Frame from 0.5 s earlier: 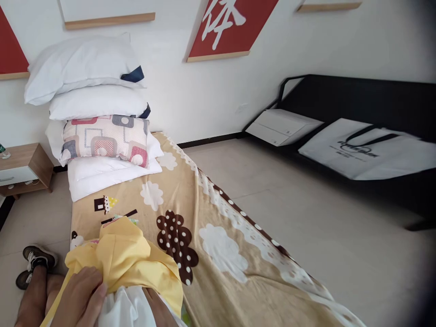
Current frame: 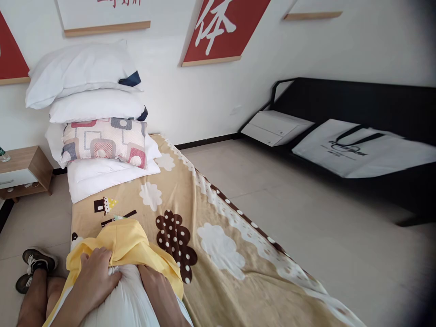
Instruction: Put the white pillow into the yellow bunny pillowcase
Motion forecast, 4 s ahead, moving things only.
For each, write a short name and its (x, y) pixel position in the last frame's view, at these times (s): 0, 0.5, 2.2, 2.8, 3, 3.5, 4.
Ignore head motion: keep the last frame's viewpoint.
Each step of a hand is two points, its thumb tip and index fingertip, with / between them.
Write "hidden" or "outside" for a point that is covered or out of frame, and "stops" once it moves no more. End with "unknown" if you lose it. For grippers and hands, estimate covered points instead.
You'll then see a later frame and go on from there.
yellow bunny pillowcase: (123, 245) (127, 246) (121, 227) (122, 228) (111, 218) (111, 218) (103, 203)
white pillow: (126, 300) (120, 308) (94, 287) (105, 301) (107, 297) (116, 294) (112, 279)
left hand: (115, 270)/(114, 268) (108, 261)/(109, 267) (77, 237)/(72, 245) (89, 239)/(80, 250) (90, 235)/(84, 249) (94, 232)/(93, 242) (68, 243)/(71, 237)
right hand: (144, 275)/(133, 277) outside/(127, 296) (117, 279)/(116, 250) (98, 277)/(97, 247) (108, 246)/(106, 243) (99, 311)/(97, 269) (111, 273)/(105, 241)

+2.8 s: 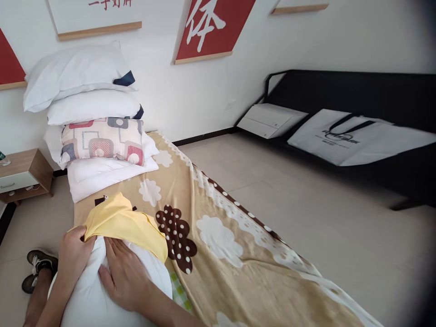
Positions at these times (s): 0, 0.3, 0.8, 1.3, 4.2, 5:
yellow bunny pillowcase: (123, 223) (112, 213) (111, 214) (103, 200) (132, 155) (287, 189)
white pillow: (109, 291) (111, 287) (119, 282) (114, 268) outside outside
left hand: (92, 234)/(84, 245) (92, 230)/(87, 243) (95, 227)/(95, 237) (71, 238)/(75, 234) outside (94, 260)/(98, 239)
right hand: (101, 268)/(100, 242) (109, 240)/(108, 238) (103, 299)/(100, 261) (113, 264)/(106, 234) (265, 95)/(285, 139) unknown

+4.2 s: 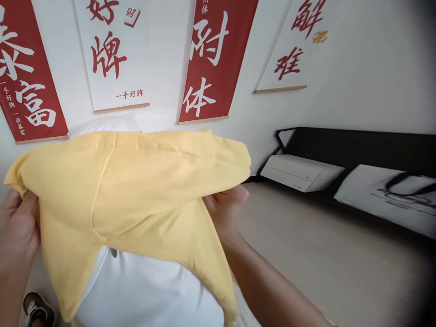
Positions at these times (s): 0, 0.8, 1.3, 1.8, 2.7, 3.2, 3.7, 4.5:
yellow bunny pillowcase: (129, 195) (200, 222) (163, 290) (146, 322) outside outside (151, 269) (148, 251)
white pillow: (146, 291) (199, 310) (163, 285) (153, 278) (153, 293) (147, 297) (149, 294) (150, 291)
left hand: (45, 182)/(41, 182) (97, 287)/(103, 270) unknown
right hand: (190, 176)/(204, 198) (223, 165)/(233, 192) unknown

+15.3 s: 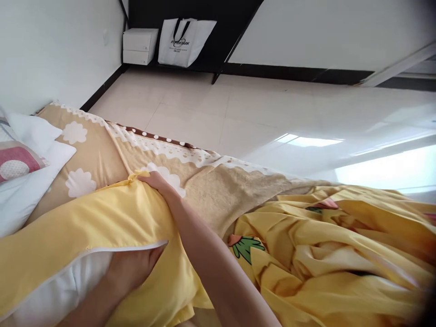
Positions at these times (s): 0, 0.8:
yellow bunny pillowcase: (102, 236) (104, 217)
white pillow: (72, 282) (78, 257)
right hand: (142, 171)/(146, 177) (145, 160)/(143, 159)

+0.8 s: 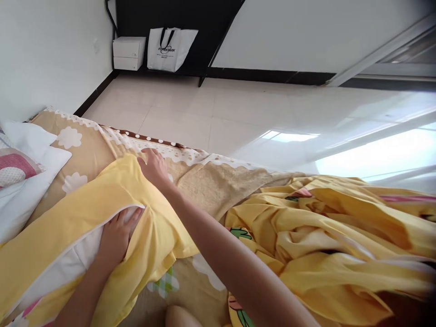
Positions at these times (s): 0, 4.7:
yellow bunny pillowcase: (102, 218) (127, 277)
white pillow: (78, 259) (76, 284)
left hand: (128, 227)/(140, 208) (32, 240)/(39, 236)
right hand: (139, 161)/(137, 161) outside/(143, 306)

